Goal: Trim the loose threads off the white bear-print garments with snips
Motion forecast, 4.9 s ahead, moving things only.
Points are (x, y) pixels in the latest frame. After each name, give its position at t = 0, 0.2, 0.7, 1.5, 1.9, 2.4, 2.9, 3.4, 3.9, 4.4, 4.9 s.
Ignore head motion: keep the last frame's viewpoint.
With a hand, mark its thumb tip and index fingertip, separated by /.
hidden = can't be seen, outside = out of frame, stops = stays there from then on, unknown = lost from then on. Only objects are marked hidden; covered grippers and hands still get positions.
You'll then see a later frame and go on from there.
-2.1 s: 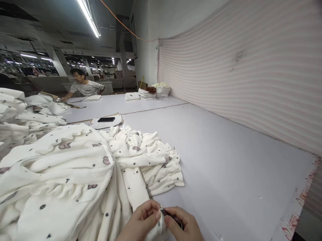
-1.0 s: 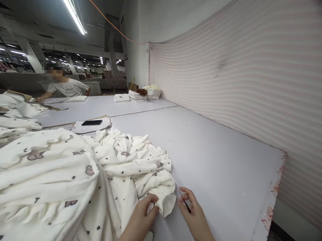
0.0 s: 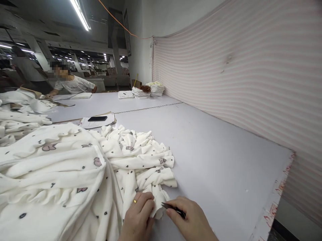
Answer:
black thread snips: (174, 210) (176, 204) (166, 207) (169, 209) (176, 195) (176, 192) (179, 200) (180, 224) (172, 217) (168, 211) (171, 210)
white bear-print garment: (157, 201) (157, 200) (154, 213) (156, 219) (161, 224) hidden hidden hidden hidden hidden hidden
white bear-print garment: (161, 177) (161, 177) (161, 177) (161, 177) (158, 190) (159, 197) (158, 207) (157, 223) (151, 217) (150, 218) (151, 211)
left hand: (149, 207)/(154, 212) (156, 205)/(154, 212) (156, 201)/(156, 205) (159, 205)/(157, 209) (160, 201)/(160, 190) (151, 204)/(151, 207) (152, 224)/(148, 210) (146, 221)/(154, 219) (152, 217)/(155, 216) (159, 211)/(159, 208) (157, 202)/(157, 204)
right hand: (168, 208)/(164, 210) (167, 206)/(166, 200) (160, 204)/(158, 205) (163, 205)/(161, 211) (170, 193)/(169, 197) (168, 191)/(168, 183) (170, 199)/(170, 200) (171, 226)/(166, 221) (165, 214)/(164, 210) (161, 208)/(159, 209) (164, 209)/(159, 204)

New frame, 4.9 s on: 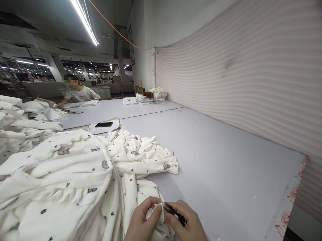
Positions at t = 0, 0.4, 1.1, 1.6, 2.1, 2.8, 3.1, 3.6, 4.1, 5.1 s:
black thread snips: (175, 214) (177, 208) (189, 186) (194, 191) (182, 216) (183, 220) (174, 218) (180, 222) (179, 225) (184, 229)
white bear-print garment: (152, 165) (152, 165) (162, 189) (164, 192) (164, 195) (159, 194) (152, 200) stops
left hand: (161, 204)/(162, 207) (162, 205)/(164, 207) (164, 212)/(164, 192) (166, 212)/(169, 209) (168, 211)/(167, 214) (168, 211)/(168, 214) (166, 226)/(165, 226) (161, 211)/(160, 215) (164, 217)/(164, 218) (155, 222)/(155, 216)
right hand: (168, 212)/(164, 207) (170, 203)/(167, 207) (183, 179)/(183, 191) (184, 188)/(185, 196) (184, 221)/(179, 206) (175, 216)/(173, 206) (165, 216)/(163, 217) (170, 221)/(167, 216) (171, 226)/(166, 223) (175, 229)/(171, 222)

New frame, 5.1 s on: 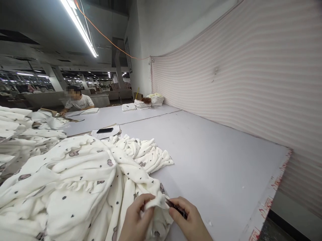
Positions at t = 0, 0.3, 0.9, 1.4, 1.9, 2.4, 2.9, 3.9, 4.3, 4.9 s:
black thread snips: (176, 208) (190, 200) (212, 236) (179, 163) (179, 152) (177, 143) (176, 146) (171, 145) (175, 145) (173, 148)
white bear-print garment: (151, 191) (150, 200) (113, 194) (132, 185) (132, 185) (132, 185) (132, 185) hidden hidden hidden
white bear-print garment: hidden (161, 166) (161, 166) (162, 168) (162, 162) (165, 152) (164, 149) (167, 153) (168, 150) (169, 155)
left hand: (153, 204)/(153, 200) (140, 207)/(147, 210) (91, 206)/(115, 197) (166, 195)/(168, 196) (175, 170)/(169, 164) (166, 154)/(168, 156) (165, 151)/(165, 152) (166, 144)/(167, 151) (165, 143)/(166, 148) (167, 148)/(168, 150)
right hand: (169, 207)/(166, 204) (183, 200)/(182, 200) (205, 227)/(197, 218) (177, 166)/(176, 160) (175, 152)/(175, 158) (173, 143)/(177, 150) (173, 147)/(171, 149) (167, 145)/(167, 149) (170, 146)/(168, 146) (170, 147)/(168, 151)

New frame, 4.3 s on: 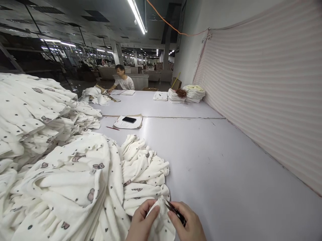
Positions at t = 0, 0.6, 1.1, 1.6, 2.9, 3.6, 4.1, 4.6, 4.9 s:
black thread snips: (176, 212) (174, 211) (177, 216) (178, 216) (175, 190) (173, 202) (171, 194) (166, 193) (170, 200)
white bear-print garment: (150, 191) (150, 191) (150, 191) (150, 191) (155, 194) (154, 190) (158, 200) stops
left hand: (160, 205)/(162, 207) (162, 209)/(165, 207) (157, 215)/(161, 220) (156, 216)/(158, 226) (158, 206)/(162, 205) (154, 201)/(160, 202) (159, 193)/(157, 198) (161, 195)/(160, 199) (158, 192)/(157, 197)
right hand: (168, 209)/(166, 204) (168, 210)/(164, 210) (172, 218)/(168, 213) (174, 215)/(172, 220) (170, 191)/(171, 196) (171, 202)/(165, 201) (166, 193)/(165, 193) (162, 191)/(161, 197) (164, 198)/(161, 197)

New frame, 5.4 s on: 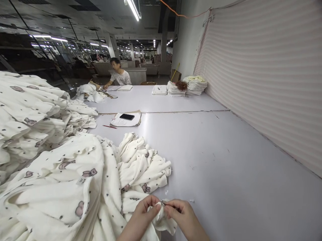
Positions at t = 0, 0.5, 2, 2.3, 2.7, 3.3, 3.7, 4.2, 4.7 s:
black thread snips: (170, 206) (168, 196) (163, 222) (160, 235) (157, 235) (160, 235) (160, 233) (153, 228) (160, 229)
white bear-print garment: (153, 182) (155, 186) (146, 212) (146, 216) (146, 218) (147, 217) (147, 218) (143, 218) (144, 224)
left hand: (161, 203)/(159, 209) (153, 206)/(153, 192) (134, 233)/(137, 237) (133, 234)/(134, 240) (132, 237)/outside (134, 236)/outside (134, 236)/outside (138, 235)/(136, 240) (139, 223)/(144, 216)
right hand: (167, 204)/(165, 213) (162, 194)/(162, 197) (152, 221)/(155, 219) (153, 235)/(150, 229) (151, 235)/(146, 236) (154, 235)/(150, 234) (155, 233)/(151, 236) (148, 228)/(149, 229) (151, 231)/(149, 222)

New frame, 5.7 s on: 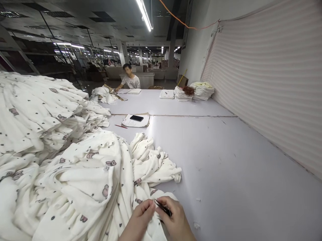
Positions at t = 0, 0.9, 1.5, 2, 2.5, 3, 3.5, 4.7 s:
black thread snips: (163, 208) (168, 209) (174, 207) (185, 183) (182, 205) (189, 211) (183, 213) (171, 204)
white bear-print garment: (156, 211) (158, 210) (159, 200) (159, 208) hidden hidden hidden hidden
white bear-print garment: (165, 174) (165, 174) (165, 174) (166, 173) (165, 187) (164, 191) (164, 194) (158, 198)
left hand: (155, 202)/(153, 213) (158, 199)/(156, 207) (155, 211)/(159, 209) (158, 201)/(158, 191) (168, 200)/(169, 197) (164, 203)/(167, 206) (162, 205)/(166, 206) (166, 202)/(165, 207)
right hand: (158, 205)/(157, 206) (164, 208)/(162, 203) (169, 206)/(169, 210) (180, 181)/(179, 183) (177, 201)/(175, 191) (182, 209)/(181, 207) (178, 211)/(175, 208) (165, 203)/(165, 200)

